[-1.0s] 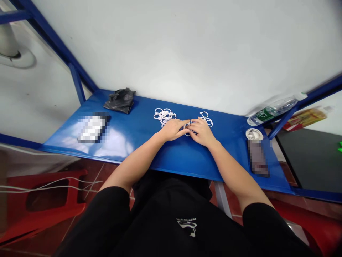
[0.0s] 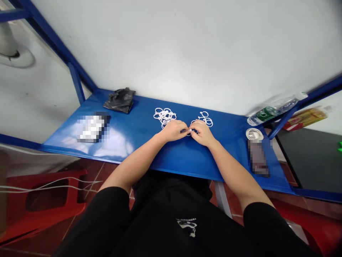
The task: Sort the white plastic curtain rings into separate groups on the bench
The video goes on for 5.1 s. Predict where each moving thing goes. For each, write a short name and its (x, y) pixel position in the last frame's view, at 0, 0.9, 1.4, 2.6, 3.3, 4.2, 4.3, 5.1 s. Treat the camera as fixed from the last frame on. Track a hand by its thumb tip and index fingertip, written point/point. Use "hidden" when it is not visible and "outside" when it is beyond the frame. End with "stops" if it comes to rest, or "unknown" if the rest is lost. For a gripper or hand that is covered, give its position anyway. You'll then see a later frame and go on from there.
white plastic curtain ring: (188, 131) (182, 123) (173, 123) hidden hidden hidden hidden hidden
white plastic curtain ring: (188, 132) (188, 132) (190, 133) (191, 129) (190, 130) (191, 130) (191, 130) (168, 126)
left hand: (190, 131)/(187, 132) (181, 119)/(178, 122) (174, 114)/(171, 116) (187, 128)/(189, 127) (188, 127)/(188, 127) (188, 130)/(187, 129) (188, 130)/(188, 129) (170, 113)/(171, 114)
right hand: (191, 131)/(188, 131) (190, 130)/(187, 123) (190, 130)/(189, 132) (191, 129)/(187, 124) (193, 130)/(191, 133) (194, 131)/(188, 132) (194, 131)/(188, 132) (191, 129)/(189, 127)

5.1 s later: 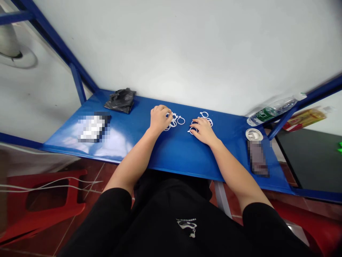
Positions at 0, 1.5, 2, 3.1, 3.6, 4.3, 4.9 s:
white plastic curtain ring: (192, 131) (189, 129) (188, 130) (174, 126) hidden hidden hidden
white plastic curtain ring: hidden hidden hidden (195, 124) (189, 127) stops
left hand: (170, 114)/(171, 115) (185, 128)/(189, 128) (184, 128)/(189, 130) (174, 116)/(174, 117) (187, 128)/(190, 126) (186, 126)/(186, 126) (188, 128)/(186, 129)

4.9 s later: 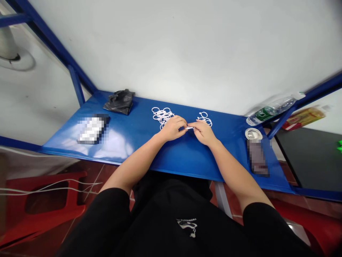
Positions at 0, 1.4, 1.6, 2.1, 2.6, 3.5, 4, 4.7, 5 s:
white plastic curtain ring: (189, 128) (184, 125) (184, 127) (182, 128) (181, 128) hidden hidden hidden hidden
left hand: (187, 128)/(185, 129) (183, 122)/(183, 120) (182, 123)/(181, 121) (179, 127)/(181, 129) (176, 121)/(181, 122) (186, 127)/(190, 123) (186, 130)/(187, 131) (185, 130)/(185, 132) (184, 130)/(185, 132)
right hand: (194, 129)/(187, 127) (189, 131)/(182, 133) (188, 132)/(181, 134) (186, 133)/(179, 134) (196, 124)/(196, 119) (194, 125)/(191, 125) (190, 127)/(187, 129) (189, 129)/(186, 131) (188, 130)/(185, 131)

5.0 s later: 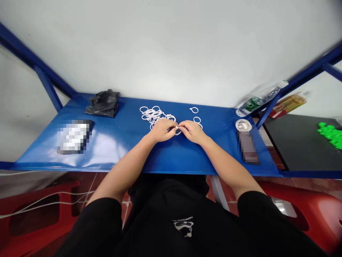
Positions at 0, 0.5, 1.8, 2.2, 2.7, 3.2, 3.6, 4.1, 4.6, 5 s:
white plastic curtain ring: (177, 131) (175, 129) (166, 126) hidden hidden hidden hidden hidden hidden hidden
white plastic curtain ring: (197, 120) (197, 120) (196, 121) (194, 123) (180, 125) (179, 128) (177, 130) (167, 123) hidden hidden
white plastic curtain ring: (194, 110) (194, 110) (194, 110) (194, 110) (194, 110) (194, 110) (194, 110) (194, 110) (196, 118) (198, 115)
left hand: (175, 128)/(176, 130) (173, 128)/(175, 129) (165, 116)/(168, 115) (168, 117)/(169, 116) (178, 125)/(181, 124) (176, 128)/(179, 128) (173, 130)/(177, 129) (166, 123)/(169, 125) (162, 116)/(166, 116) (164, 116)/(166, 116)
right hand: (179, 127)/(176, 128) (178, 128)/(176, 130) (196, 121)/(192, 119) (194, 122)/(190, 120) (181, 127)/(181, 128) (180, 128)/(180, 129) (179, 129)/(178, 130) (193, 116)/(192, 111) (194, 118)/(193, 117) (197, 117)/(194, 115)

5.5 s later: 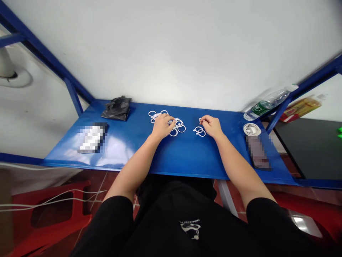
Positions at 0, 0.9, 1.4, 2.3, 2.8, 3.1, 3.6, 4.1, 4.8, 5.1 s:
white plastic curtain ring: (202, 121) (190, 130) stops
white plastic curtain ring: (198, 130) (199, 130) (201, 123) (201, 120) (201, 121) (200, 123) (194, 122) (189, 122) stops
white plastic curtain ring: (202, 133) (202, 133) (202, 133) (202, 133) (202, 133) (202, 133) (202, 133) (202, 133) (200, 124) (200, 120)
pile of white curtain rings: (167, 122) (167, 122) (167, 122) (167, 122) (167, 122) (167, 122) (167, 122) (167, 122) (167, 122) (171, 110)
left hand: (174, 120)/(175, 121) (175, 121)/(175, 121) (175, 121)/(175, 121) (174, 121)/(175, 121) (161, 114)/(160, 112) (166, 113)/(163, 112) (164, 120)/(163, 114) (165, 124)/(166, 117) (168, 125)/(168, 118) (172, 125)/(171, 118)
right hand: (204, 122)/(200, 122) (196, 127)/(192, 125) (198, 121)/(197, 124) (199, 121)/(197, 119) (201, 122)/(197, 121) (204, 123)/(198, 124) (199, 125)/(194, 126) (198, 133)/(196, 130) (198, 122)/(197, 122) (200, 119)/(199, 118)

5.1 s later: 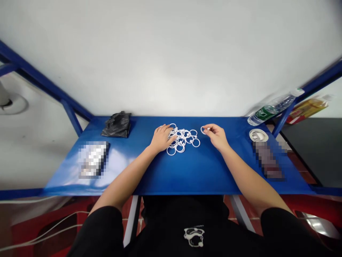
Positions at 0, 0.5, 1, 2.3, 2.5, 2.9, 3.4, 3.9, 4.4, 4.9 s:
white plastic curtain ring: (204, 130) (196, 133) hidden hidden hidden hidden hidden hidden hidden hidden
pile of white curtain rings: (179, 139) (187, 140) (186, 140) (186, 137) (186, 135) (185, 134) (190, 135) stops
left hand: (175, 136)/(173, 129) (184, 134)/(181, 127) (184, 136)/(181, 126) (186, 147)/(181, 128) (188, 142)/(181, 125) (182, 143)/(172, 122) (181, 137)/(171, 123) (186, 139)/(188, 135) (188, 138)/(190, 136) (185, 135)/(184, 135)
right hand: (204, 130)/(203, 128) (197, 131)/(193, 129) (193, 141)/(187, 142) (184, 153)/(185, 129) (184, 149)/(185, 127) (187, 141)/(187, 126) (199, 128)/(193, 127) (189, 139)/(186, 139) (189, 139)/(185, 139) (195, 134)/(191, 131)

